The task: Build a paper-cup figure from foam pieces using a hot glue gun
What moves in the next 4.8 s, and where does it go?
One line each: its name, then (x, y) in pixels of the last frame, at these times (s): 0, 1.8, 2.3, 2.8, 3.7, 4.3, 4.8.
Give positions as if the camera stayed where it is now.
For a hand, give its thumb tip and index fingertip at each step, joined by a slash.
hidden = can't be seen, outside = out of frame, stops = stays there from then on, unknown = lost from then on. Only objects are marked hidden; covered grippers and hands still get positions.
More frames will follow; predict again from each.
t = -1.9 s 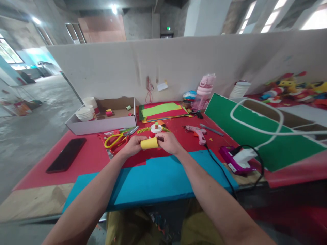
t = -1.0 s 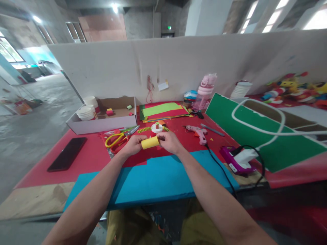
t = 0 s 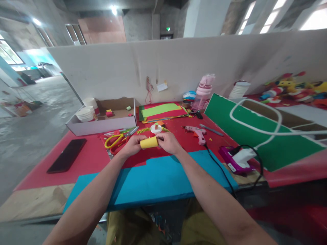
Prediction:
yellow foam tube: (149, 143) (145, 142) (146, 142) (138, 130) (157, 142) (147, 137) (146, 136)
left hand: (147, 147)/(147, 148) (144, 146)/(145, 147) (142, 146)/(145, 147) (142, 135)/(143, 133) (151, 140)/(152, 137) (144, 137)/(144, 135) (145, 135)/(143, 134)
right hand: (156, 140)/(154, 144) (156, 131)/(159, 138) unknown

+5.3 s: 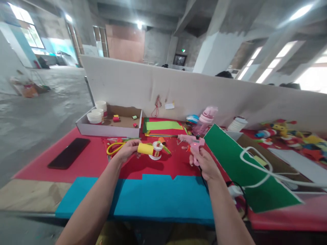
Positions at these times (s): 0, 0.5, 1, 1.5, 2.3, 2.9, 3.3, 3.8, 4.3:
yellow foam tube: (146, 148) (146, 149) (146, 149) (146, 149) (146, 147) (151, 133) (163, 135) stops
pink hot glue gun: (193, 142) (177, 140) (174, 141) (175, 141) (187, 142) (196, 150) (200, 155) stops
left hand: (144, 149)/(142, 148) (144, 150)/(142, 148) (144, 150)/(142, 148) (144, 149)/(144, 148) (145, 148)/(145, 147) (149, 135)/(147, 132) (158, 134)/(159, 132) (156, 135)/(159, 133) (156, 136)/(156, 134)
right hand: (191, 148)/(188, 152) (175, 147)/(174, 144) (174, 148)/(173, 143) (175, 148)/(174, 140) (184, 146)/(183, 147) unknown

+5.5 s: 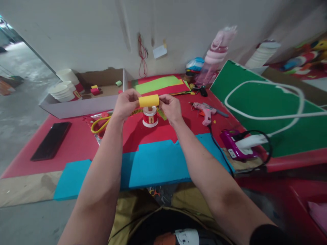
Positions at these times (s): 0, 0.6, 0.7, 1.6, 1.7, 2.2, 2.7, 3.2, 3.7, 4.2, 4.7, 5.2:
left hand: (143, 103)/(140, 99) (143, 102)/(140, 99) (143, 102)/(140, 99) (152, 111)/(150, 100) (152, 111)/(150, 101) (151, 110)/(150, 101) (151, 110)/(150, 101) (151, 110)/(151, 101) (138, 103)/(143, 95) (140, 97)/(141, 96) (142, 98)/(141, 99) (142, 102)/(140, 103)
right hand: (155, 98)/(155, 100) (154, 100)/(154, 100) (154, 100)/(155, 100) (156, 99)/(156, 100) (156, 99)/(156, 100) (157, 99)/(156, 100) (157, 98)/(156, 100) (157, 99)/(156, 100) (158, 97)/(157, 98) (164, 94)/(162, 98) (166, 99)/(163, 95) (156, 106)/(154, 105)

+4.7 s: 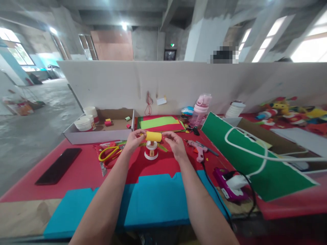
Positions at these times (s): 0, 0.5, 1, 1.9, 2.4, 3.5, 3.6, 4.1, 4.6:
right hand: (166, 138)/(163, 134) (158, 142)/(156, 141) stops

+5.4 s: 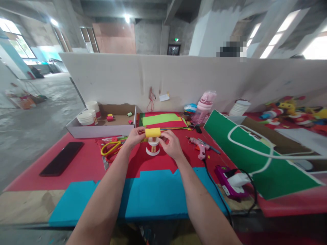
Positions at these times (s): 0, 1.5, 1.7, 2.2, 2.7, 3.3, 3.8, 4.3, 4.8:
left hand: (150, 135)/(149, 133) (136, 170)/(140, 171) (137, 171)/(140, 171) (137, 169)/(140, 168) (135, 127)/(138, 124) (148, 139)/(148, 134) (146, 137)/(148, 137) stops
right hand: (159, 138)/(158, 137) (171, 153)/(170, 157) (170, 153)/(170, 160) (176, 147)/(173, 151) (174, 129)/(169, 129) (167, 135)/(164, 131) (161, 136)/(160, 137) stops

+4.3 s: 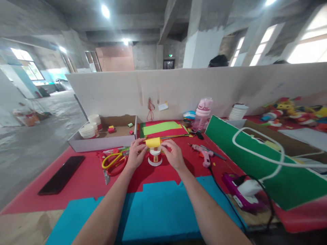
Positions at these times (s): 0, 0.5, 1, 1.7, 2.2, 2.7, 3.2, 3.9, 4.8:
left hand: (147, 147)/(149, 148) (146, 146)/(149, 147) (146, 147)/(149, 148) (145, 145)/(148, 144) (147, 146)/(148, 135) (152, 148)/(153, 143) (154, 148)/(154, 140) (154, 148)/(160, 133) (154, 154)/(154, 144)
right hand: (162, 145)/(160, 147) (161, 145)/(159, 147) (160, 145)/(159, 146) (162, 145)/(162, 146) (165, 144)/(164, 144) (161, 146)/(164, 139) (157, 148)/(156, 143) (157, 149)/(156, 143) (154, 148)/(158, 141)

